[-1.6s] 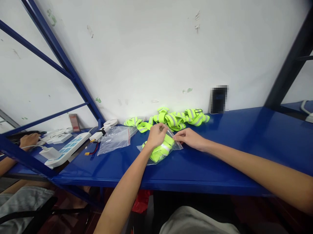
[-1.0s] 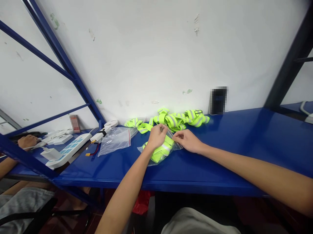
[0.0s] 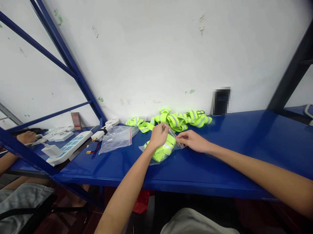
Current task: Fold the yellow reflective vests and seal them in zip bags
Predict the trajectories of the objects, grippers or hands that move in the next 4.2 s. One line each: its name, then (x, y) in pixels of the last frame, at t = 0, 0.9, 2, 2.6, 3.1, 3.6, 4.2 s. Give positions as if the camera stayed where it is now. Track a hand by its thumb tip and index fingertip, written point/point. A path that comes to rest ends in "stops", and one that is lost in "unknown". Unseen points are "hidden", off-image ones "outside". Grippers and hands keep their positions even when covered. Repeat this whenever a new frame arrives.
zip bag with folded yellow vest: (164, 148) (162, 144) (165, 147) (144, 134) (121, 136) (117, 139) (117, 139)
left hand: (168, 127)/(169, 130) (163, 124)/(165, 128) (169, 124)/(170, 125) (147, 141)/(146, 124) (126, 137)/(126, 128) unknown
right hand: (176, 140)/(178, 146) (176, 139)/(177, 142) (171, 132)/(174, 138) (190, 120)/(192, 126) (197, 120)/(197, 123) (188, 130)/(187, 131) (183, 133)/(191, 137)

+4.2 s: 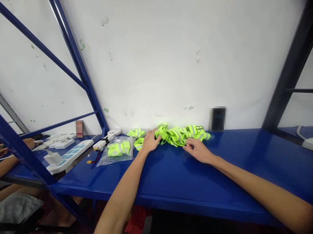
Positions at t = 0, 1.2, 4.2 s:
zip bag with folded yellow vest: (119, 150) (144, 128) (147, 129)
yellow reflective strap vest: (168, 136) (168, 136) (187, 156)
left hand: (159, 135)/(156, 128) (152, 132)/(155, 131) (180, 112)/(185, 112)
right hand: (183, 147)/(190, 152) (181, 153)/(182, 157) (192, 97)/(186, 111)

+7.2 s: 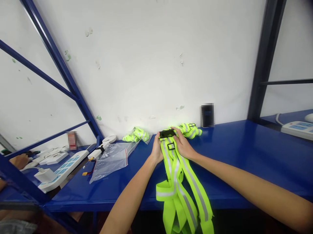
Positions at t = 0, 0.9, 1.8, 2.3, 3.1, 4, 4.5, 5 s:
yellow reflective strap vest: (180, 177) (185, 181) (179, 180) (181, 182) (177, 174) (181, 174) (179, 177) (179, 170)
left hand: (161, 132)/(173, 134) (166, 135)/(171, 137) (166, 137)/(164, 131) (166, 140)/(164, 132) (166, 137)/(164, 131) (166, 139)/(167, 139) (170, 141)/(174, 140) (168, 139)/(167, 135)

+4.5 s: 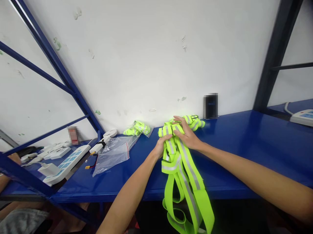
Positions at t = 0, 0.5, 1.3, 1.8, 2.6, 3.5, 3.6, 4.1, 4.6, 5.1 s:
yellow reflective strap vest: (181, 169) (180, 163) (179, 158) (176, 161) (175, 151) (177, 146) (175, 144) (177, 142) (170, 151) (175, 151)
left hand: (171, 134)/(175, 133) (169, 131)/(168, 128) (171, 136)/(172, 129) (167, 139)/(168, 130) (176, 138)/(174, 132) (176, 139)/(173, 129) (176, 139)/(175, 133) (174, 137)/(173, 133) (172, 143)/(172, 139) (170, 140)/(174, 139)
right hand: (175, 131)/(174, 117) (174, 131)/(172, 120) (174, 132)/(175, 119) (170, 138)/(168, 132) (173, 136)/(167, 126) (171, 133)/(167, 124) (170, 131)/(167, 120) (172, 128)/(169, 116) (171, 146)/(163, 141) (176, 148)/(166, 139)

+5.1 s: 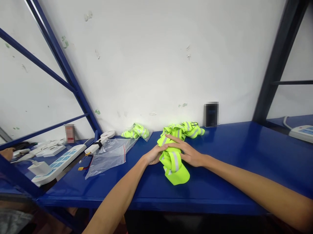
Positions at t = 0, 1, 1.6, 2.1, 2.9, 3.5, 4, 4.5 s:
yellow reflective strap vest: (173, 158) (169, 149) (171, 141) (172, 136) (168, 147) (168, 148) (168, 153) (168, 155)
right hand: (175, 154)/(164, 145) (173, 144)/(166, 131) (177, 136)/(175, 123) (181, 135)/(175, 123) (182, 146)/(167, 140) (174, 149)/(167, 142) (169, 146)/(165, 144) (165, 163)/(169, 155)

